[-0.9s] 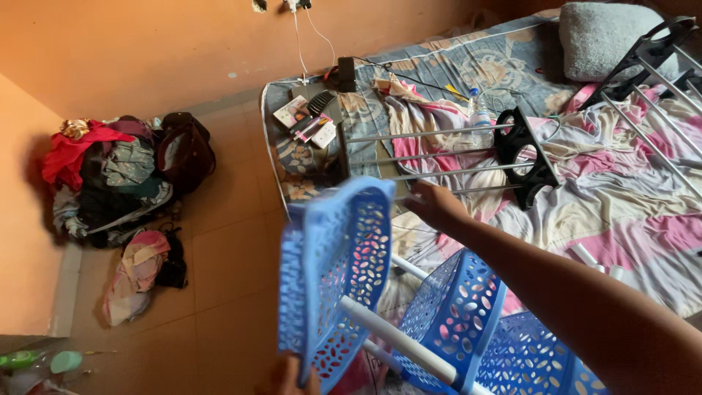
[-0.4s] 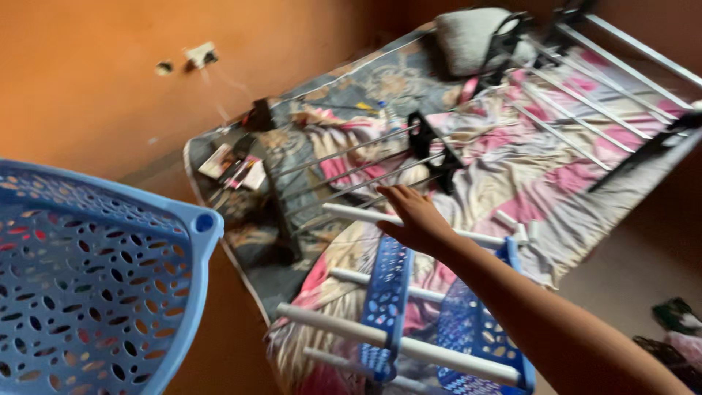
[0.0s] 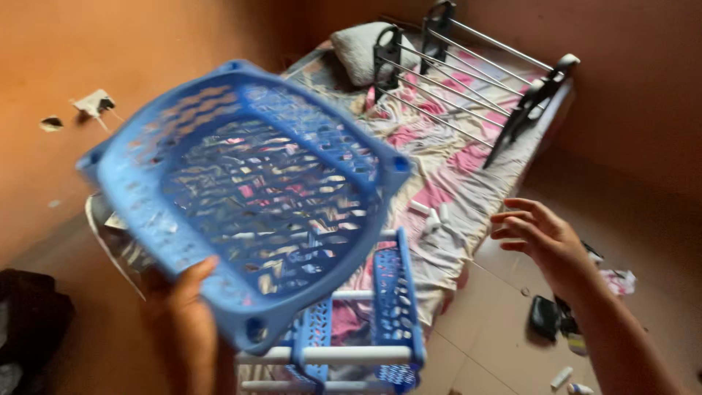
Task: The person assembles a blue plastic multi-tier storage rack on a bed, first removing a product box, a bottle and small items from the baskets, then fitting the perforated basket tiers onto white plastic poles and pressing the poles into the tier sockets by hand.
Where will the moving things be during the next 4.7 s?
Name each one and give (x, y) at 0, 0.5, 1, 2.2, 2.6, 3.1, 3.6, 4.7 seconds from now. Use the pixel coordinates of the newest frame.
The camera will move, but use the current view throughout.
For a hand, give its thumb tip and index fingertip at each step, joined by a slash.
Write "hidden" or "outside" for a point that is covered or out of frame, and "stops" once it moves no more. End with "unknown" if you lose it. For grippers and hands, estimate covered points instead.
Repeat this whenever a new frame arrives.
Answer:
blue perforated basket tier: (250, 203) (489, 176) (477, 158) (442, 169) (443, 178) (444, 163) stops
blue basket rack with white poles: (346, 318) (346, 318) (346, 318) (346, 318) (346, 318) (346, 318) (346, 318) (338, 304)
left hand: (204, 265)/(188, 252) (456, 219)/(443, 211) (443, 199)/(434, 189) (391, 267)/(380, 264) (395, 253)/(386, 252) (411, 216)/(405, 219) (418, 254)/(411, 256) (310, 335)/(300, 332)
right hand: (516, 221)/(506, 207) (627, 207)/(599, 199) (542, 186)/(532, 179) (483, 173)/(476, 168) (483, 181)/(487, 181) (436, 238)/(412, 227) (437, 239)/(411, 229) (343, 246)/(339, 248)

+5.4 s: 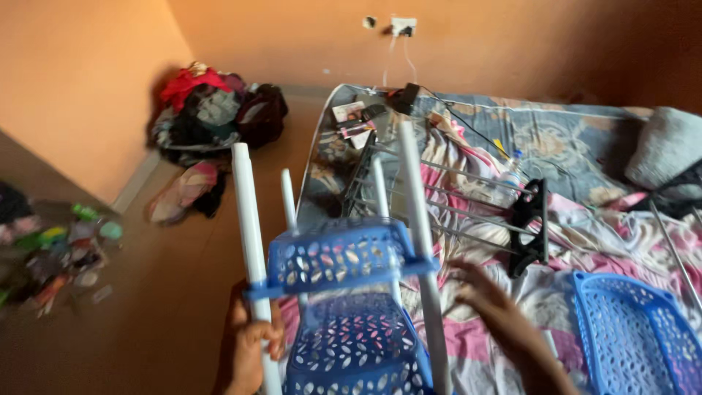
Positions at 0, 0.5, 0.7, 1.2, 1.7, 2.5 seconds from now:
blue basket rack with white poles: (346, 302) (330, 264) (340, 269) (346, 284) (337, 279) (323, 266)
left hand: (272, 329)/(264, 285) (271, 269)/(272, 259) (281, 248)/(287, 241) (297, 228)/(297, 213) (290, 222)/(295, 204) (264, 250)/(254, 275)
right hand: (459, 288)/(449, 263) (385, 272)/(384, 288) (349, 311)/(347, 333) (254, 344)/(270, 347) (242, 319)/(251, 293) (426, 287)/(417, 302)

